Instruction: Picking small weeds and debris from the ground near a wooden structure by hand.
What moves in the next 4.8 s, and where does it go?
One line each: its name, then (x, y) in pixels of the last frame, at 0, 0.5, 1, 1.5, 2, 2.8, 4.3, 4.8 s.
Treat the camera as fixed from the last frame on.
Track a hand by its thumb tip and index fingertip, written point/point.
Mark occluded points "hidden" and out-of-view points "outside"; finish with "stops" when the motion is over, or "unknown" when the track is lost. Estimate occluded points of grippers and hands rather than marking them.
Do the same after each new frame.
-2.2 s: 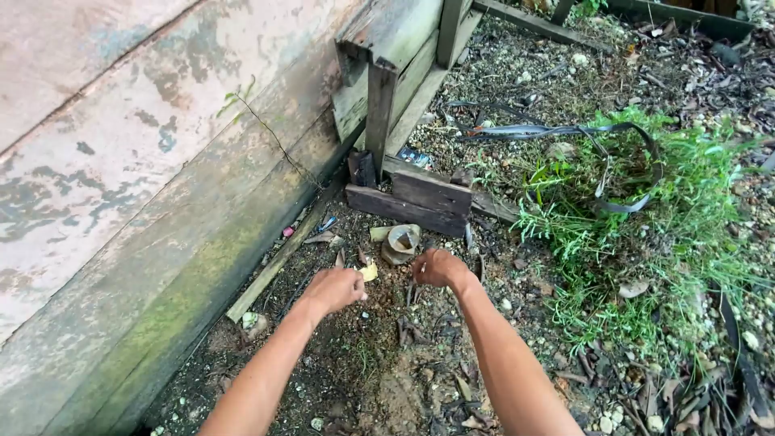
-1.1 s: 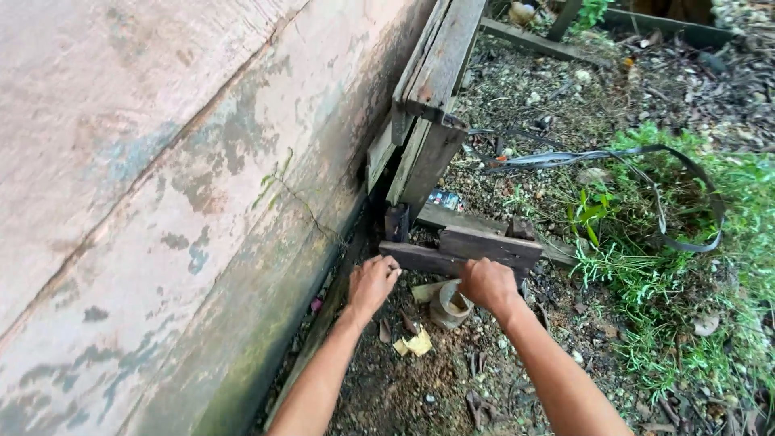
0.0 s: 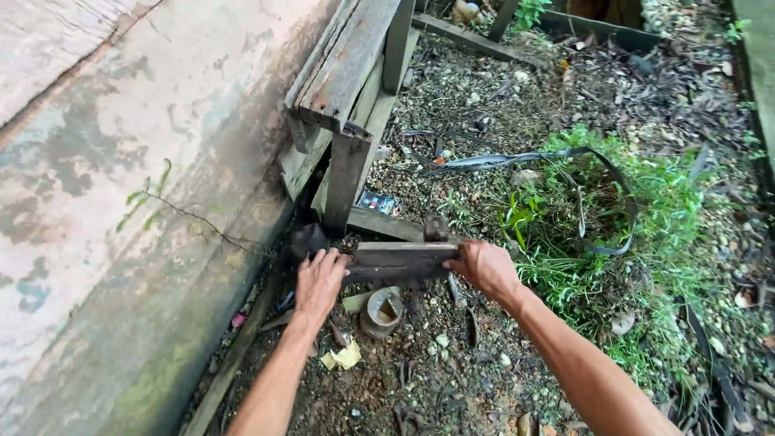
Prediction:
broken dark wooden plank stool: (387, 260) (263, 315) (273, 321) stops
left hand: (344, 274)/(344, 263) (235, 358)/(227, 352) (257, 318)/(238, 321) (411, 231)/(403, 222) (412, 188)/(413, 183) (381, 192)/(385, 178) (381, 203)/(381, 202) (392, 195)/(393, 194)
right hand: (448, 267)/(459, 264) (349, 266)/(341, 247) (452, 227)/(445, 227) (491, 205)/(486, 206) (484, 174)/(483, 180) (446, 151)/(441, 153) (427, 192)/(430, 191) (423, 181)/(422, 182)

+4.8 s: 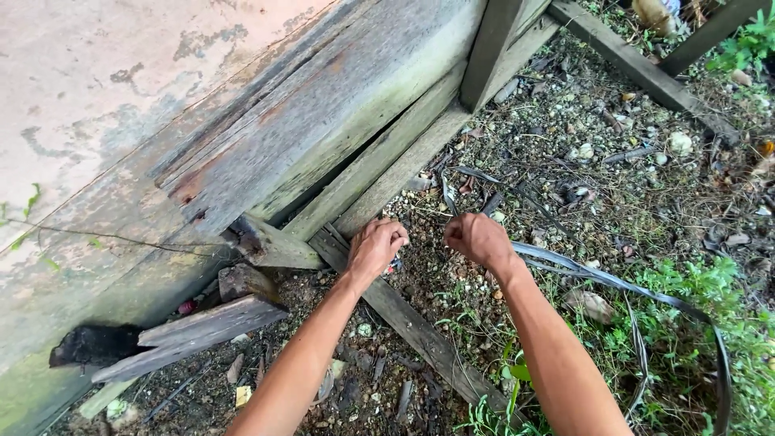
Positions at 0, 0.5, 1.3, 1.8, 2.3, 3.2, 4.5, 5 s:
dirty clear plastic cup: (327, 379) (327, 379) (327, 379) (327, 379) (327, 379) (327, 379) (200, 413) (196, 424)
short yellow-green tube: (295, 357) (295, 357) (295, 357) (295, 357) (295, 357) (295, 357) (222, 409) (210, 404)
left hand: (403, 245)/(405, 245) (357, 279)/(358, 278) (281, 435)/(287, 421) outside outside (279, 409)/(281, 397) (195, 411)/(198, 402) (295, 356)/(295, 346)
right hand: (448, 245)/(448, 244) (386, 241)/(386, 241) (364, 368)/(379, 358) outside/(314, 425) outside (356, 368)/(356, 361) (259, 387)/(256, 379) (358, 334)/(355, 329)

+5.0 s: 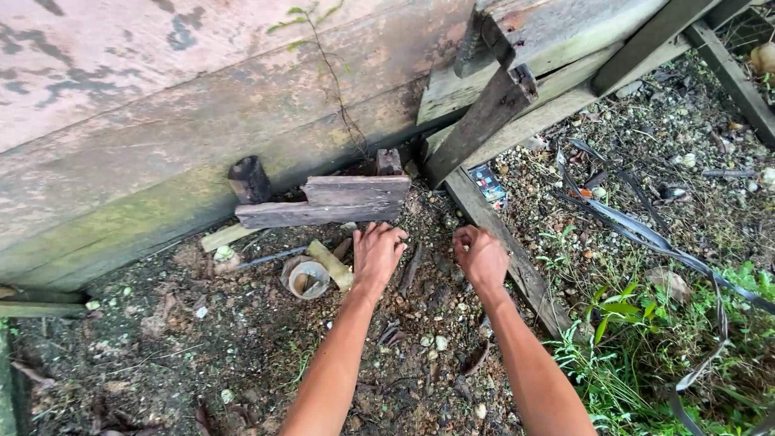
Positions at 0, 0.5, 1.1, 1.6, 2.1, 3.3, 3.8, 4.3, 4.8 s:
left hand: (406, 247)/(405, 240) (423, 241)/(417, 232) (408, 241)/(410, 240) (371, 271)/(376, 272) (269, 357)/(282, 355) (366, 315)/(364, 316) (381, 283)/(385, 281) (393, 272)/(388, 270) (401, 266)/(395, 260)
right hand: (458, 248)/(454, 244) (443, 238)/(440, 233) (453, 241)/(452, 243) (425, 261)/(423, 261) (316, 346)/(317, 350) (458, 265)/(450, 259) (426, 258)/(419, 256) (408, 252)/(403, 250) (408, 250)/(411, 251)

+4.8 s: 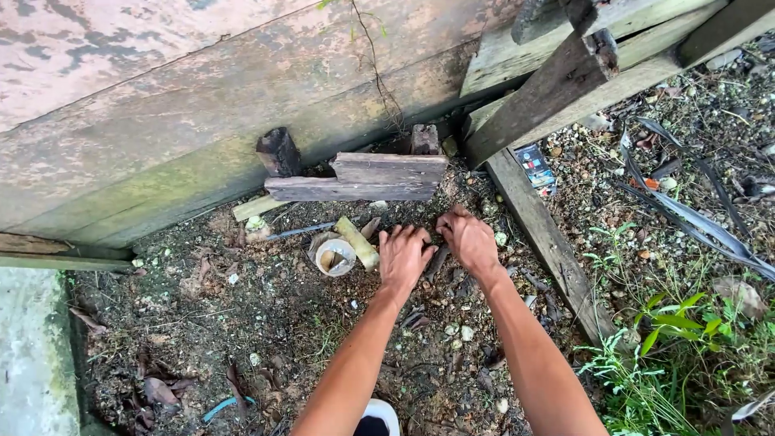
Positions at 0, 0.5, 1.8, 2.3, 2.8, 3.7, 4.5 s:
left hand: (432, 250)/(426, 242) (425, 251)/(421, 252) (324, 316)/(321, 318) (386, 290)/(390, 287) (457, 264)/(458, 259) (506, 247)/(509, 234) (513, 242)/(510, 242)
right hand: (442, 232)/(444, 232) (455, 236)/(453, 235) (365, 322)/(358, 313) (504, 265)/(500, 254) (557, 272)/(553, 264) (546, 277)/(549, 273) (547, 273)/(543, 270)

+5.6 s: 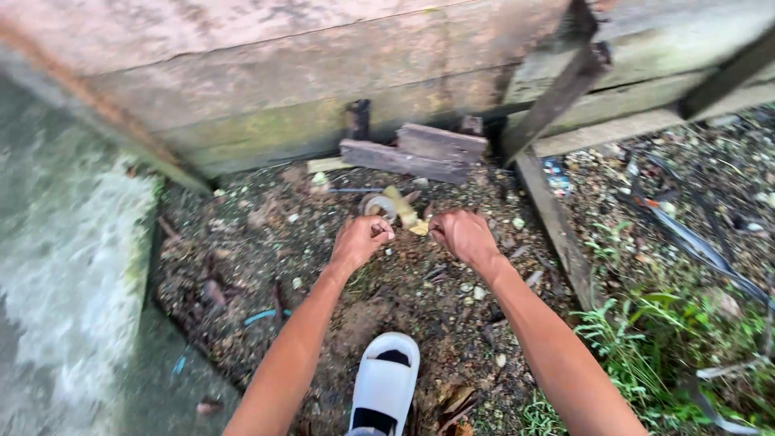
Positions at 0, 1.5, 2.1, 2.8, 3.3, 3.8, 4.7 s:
left hand: (389, 237)/(391, 236) (505, 238)/(508, 237) (519, 238)/(522, 237) (532, 248)/(536, 242) (536, 250)/(535, 248) (522, 235)/(521, 237) (452, 235)/(454, 236)
right hand: (434, 235)/(439, 237) (574, 257)/(570, 256) (552, 261)/(557, 260) (556, 261)/(561, 263) (565, 261)/(567, 257) (539, 275)/(540, 277) (490, 242)/(490, 245)

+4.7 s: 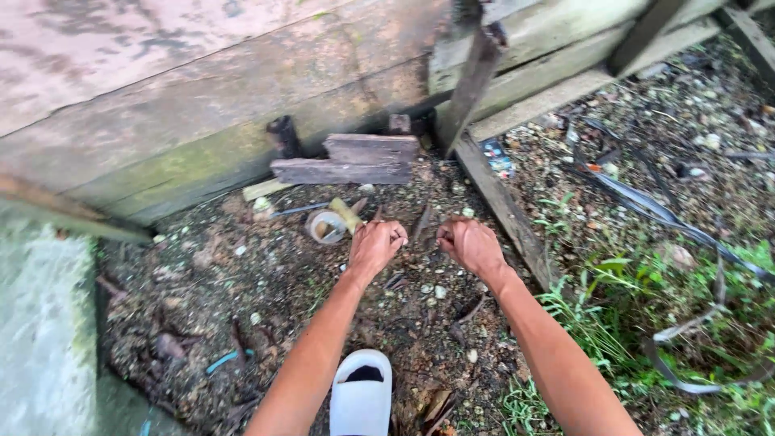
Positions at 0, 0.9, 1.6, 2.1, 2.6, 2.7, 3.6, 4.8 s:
left hand: (401, 241)/(404, 241) (297, 287)/(299, 285) (426, 234)/(426, 233) (448, 205)/(455, 197) (463, 200)/(465, 199) (461, 201)/(461, 198) (337, 244)/(340, 243) (403, 251)/(405, 248)
right hand: (441, 240)/(443, 242) (338, 268)/(343, 272) (506, 232)/(505, 229) (480, 221)/(479, 219) (493, 215)/(491, 214) (496, 216)/(495, 216) (394, 229)/(392, 229) (492, 245)/(485, 236)

